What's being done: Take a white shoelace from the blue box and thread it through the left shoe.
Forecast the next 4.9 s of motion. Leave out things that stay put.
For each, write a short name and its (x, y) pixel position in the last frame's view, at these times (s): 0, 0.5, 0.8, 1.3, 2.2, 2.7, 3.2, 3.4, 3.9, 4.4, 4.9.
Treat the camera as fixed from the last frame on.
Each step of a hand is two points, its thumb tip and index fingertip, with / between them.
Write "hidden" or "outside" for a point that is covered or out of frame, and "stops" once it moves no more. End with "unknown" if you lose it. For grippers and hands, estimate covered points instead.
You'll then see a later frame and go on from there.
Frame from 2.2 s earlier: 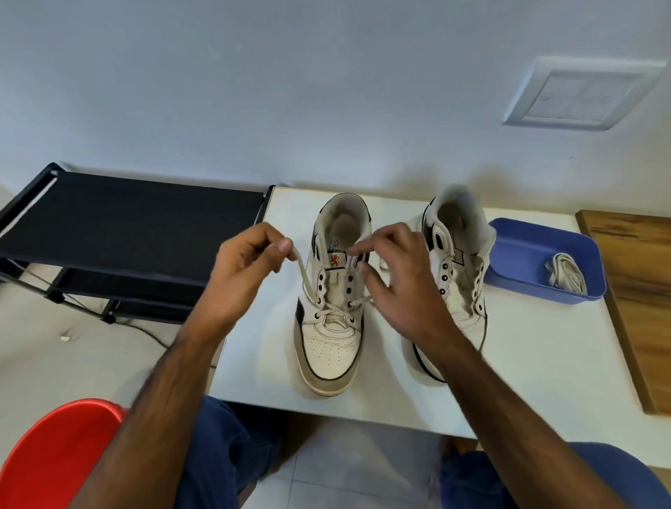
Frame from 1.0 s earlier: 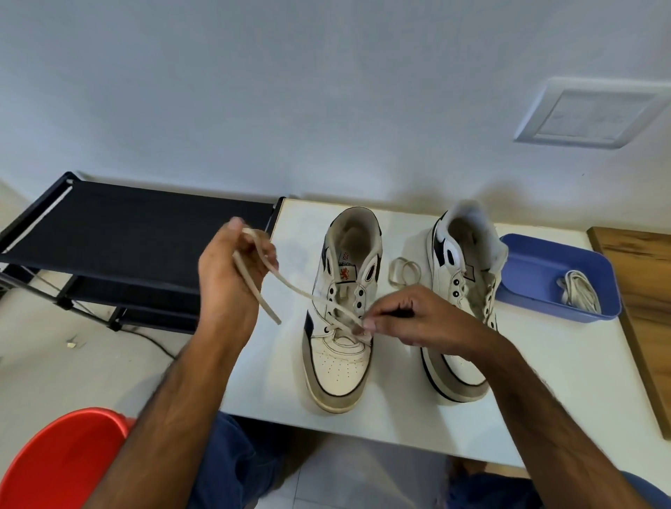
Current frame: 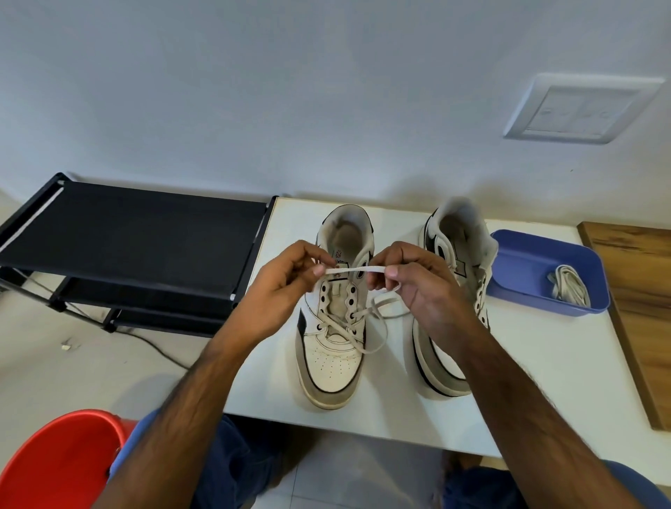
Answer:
white shoelace: (351, 317) (357, 314) (334, 319) (335, 330) (336, 327) (336, 326) (337, 324) (338, 324) (345, 330) (367, 305) (352, 320)
left hand: (322, 270)/(330, 272) (218, 216)/(233, 239) (217, 227)/(215, 213) (221, 223)/(226, 203) (336, 299)/(340, 292) (347, 300)/(337, 292) (348, 303)/(337, 295) (350, 306)/(345, 290) (365, 321)/(365, 281) stops
right hand: (389, 271)/(389, 282) (411, 266)/(410, 280) (353, 340)/(344, 345) (382, 284)/(368, 280) (342, 306)/(359, 296) (354, 308)/(367, 292) (352, 307)/(366, 293) (357, 306)/(364, 296) (372, 300)/(370, 299) (427, 258)/(421, 255) (358, 304)/(362, 304)

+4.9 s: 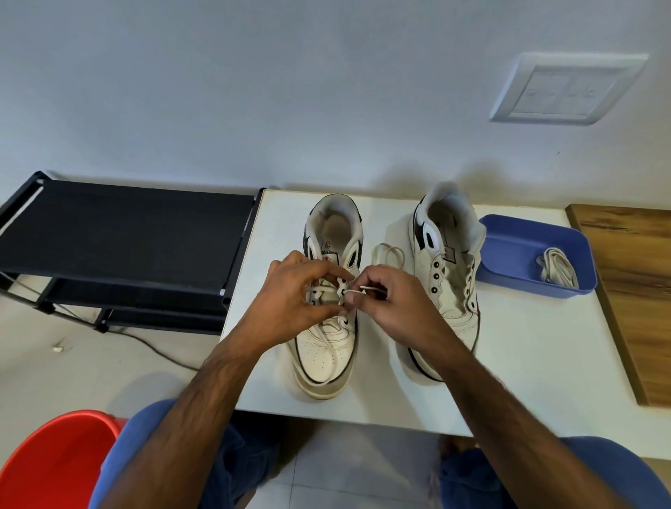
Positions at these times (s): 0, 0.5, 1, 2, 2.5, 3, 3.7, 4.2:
white shoelace: (341, 311) (357, 299) (354, 302) (353, 295) (347, 297) (360, 299) stops
left hand: (349, 313)/(350, 275) (333, 281)/(346, 264) (314, 260)/(339, 248) (325, 274)/(342, 257) (330, 273)/(339, 257) (321, 275)/(343, 255) (341, 276)/(334, 235) (337, 279)/(343, 248)
right hand: (346, 294)/(351, 294) (364, 276)/(376, 270) (384, 259)/(386, 268) (407, 254)/(402, 261) (342, 297)/(349, 289) (384, 257)/(390, 255) (371, 266)/(372, 262) (388, 259)/(388, 251)

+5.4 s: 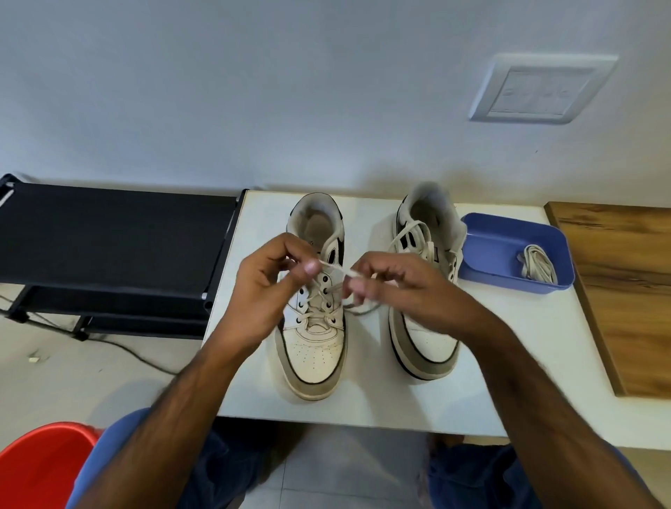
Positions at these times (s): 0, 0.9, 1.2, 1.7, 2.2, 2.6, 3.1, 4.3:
white shoelace: (330, 291) (337, 290) (348, 280) (331, 293) (338, 292) (330, 299) (336, 307) (303, 310)
left hand: (316, 259)/(314, 268) (322, 262)/(317, 257) (360, 286)/(345, 279) (299, 248)/(306, 270) (278, 238)/(275, 219) (290, 249)/(274, 219) (319, 269)/(317, 258) (290, 277)/(278, 260)
right hand: (352, 283)/(352, 299) (378, 241)/(354, 244) (342, 254)/(318, 244) (372, 245)/(353, 246) (358, 294)/(346, 312) (394, 340)/(391, 360) (323, 275)/(319, 261) (299, 287)/(302, 282)

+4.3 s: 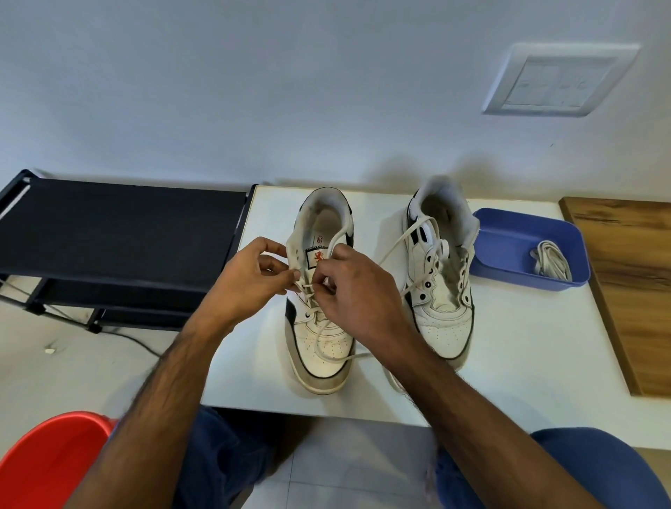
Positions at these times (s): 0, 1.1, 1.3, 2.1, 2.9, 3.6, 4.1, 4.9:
white shoelace: (313, 304) (316, 300) (314, 292) (313, 292) (322, 300) (323, 297) (323, 295) (326, 291)
left hand: (301, 271)/(289, 255) (243, 229)/(246, 245) (175, 212)/(180, 230) (256, 241)/(245, 258) (314, 279)/(302, 289) (299, 267)/(284, 267) (299, 279)/(289, 284) (298, 268)/(283, 280)
right hand: (310, 281)/(312, 276) (325, 277)/(313, 272) (326, 276)/(313, 271) (326, 279)/(308, 269) (330, 279)/(310, 270) (335, 281)/(313, 271) (343, 281)/(348, 278) (351, 270)/(355, 271)

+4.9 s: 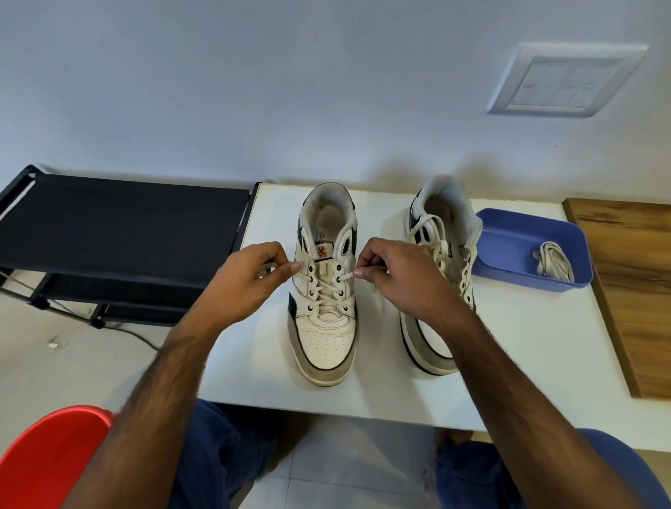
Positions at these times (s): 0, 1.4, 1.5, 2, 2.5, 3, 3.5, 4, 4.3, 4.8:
white shoelace: (328, 289) (328, 271) (328, 272) (329, 285) (329, 287) (332, 290) (330, 291) (334, 287) (338, 286) (354, 273)
left hand: (301, 265)/(286, 277) (304, 271)/(314, 213) (296, 264)/(310, 223) (331, 261)/(331, 241) (319, 262)/(324, 255) (323, 265)/(319, 265) (325, 267)/(328, 263) (331, 267)/(335, 260) (343, 273)/(332, 246) (343, 275)/(339, 233)
right hand: (354, 268)/(358, 269) (355, 234)/(352, 231) (362, 230)/(359, 226) (334, 253)/(330, 246) (325, 269)/(352, 250) (336, 267)/(354, 253) (334, 275)/(354, 253) (343, 271)/(348, 263) (352, 265)/(352, 262) (461, 211)/(461, 215)

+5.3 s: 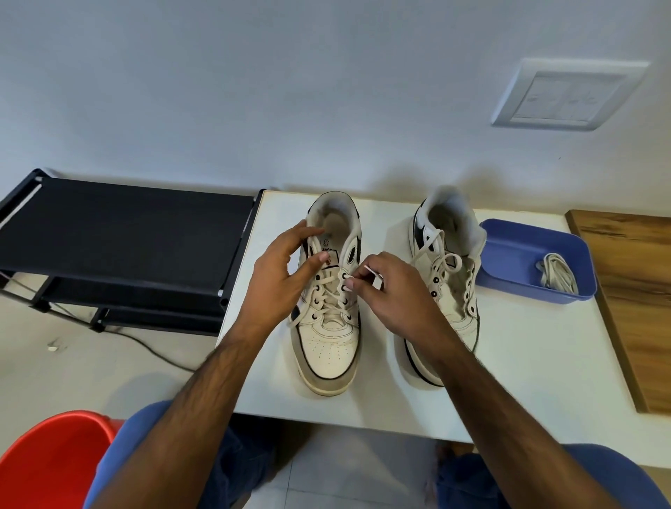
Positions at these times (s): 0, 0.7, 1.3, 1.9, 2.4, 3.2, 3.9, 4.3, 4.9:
left hand: (326, 253)/(326, 231) (326, 256)/(320, 231) (325, 256)/(320, 232) (325, 256)/(319, 231) (326, 259)/(322, 234) (335, 281)/(332, 276) (335, 278)/(337, 273) (339, 286)/(338, 284) (332, 278)/(337, 276)
right hand: (348, 279)/(355, 282) (351, 276)/(362, 269) (391, 238)/(391, 242) (353, 274)/(365, 282) (373, 257)/(381, 271) (349, 268)/(362, 275) (348, 279)/(355, 271) (357, 275)/(356, 267) (360, 275)/(357, 274)

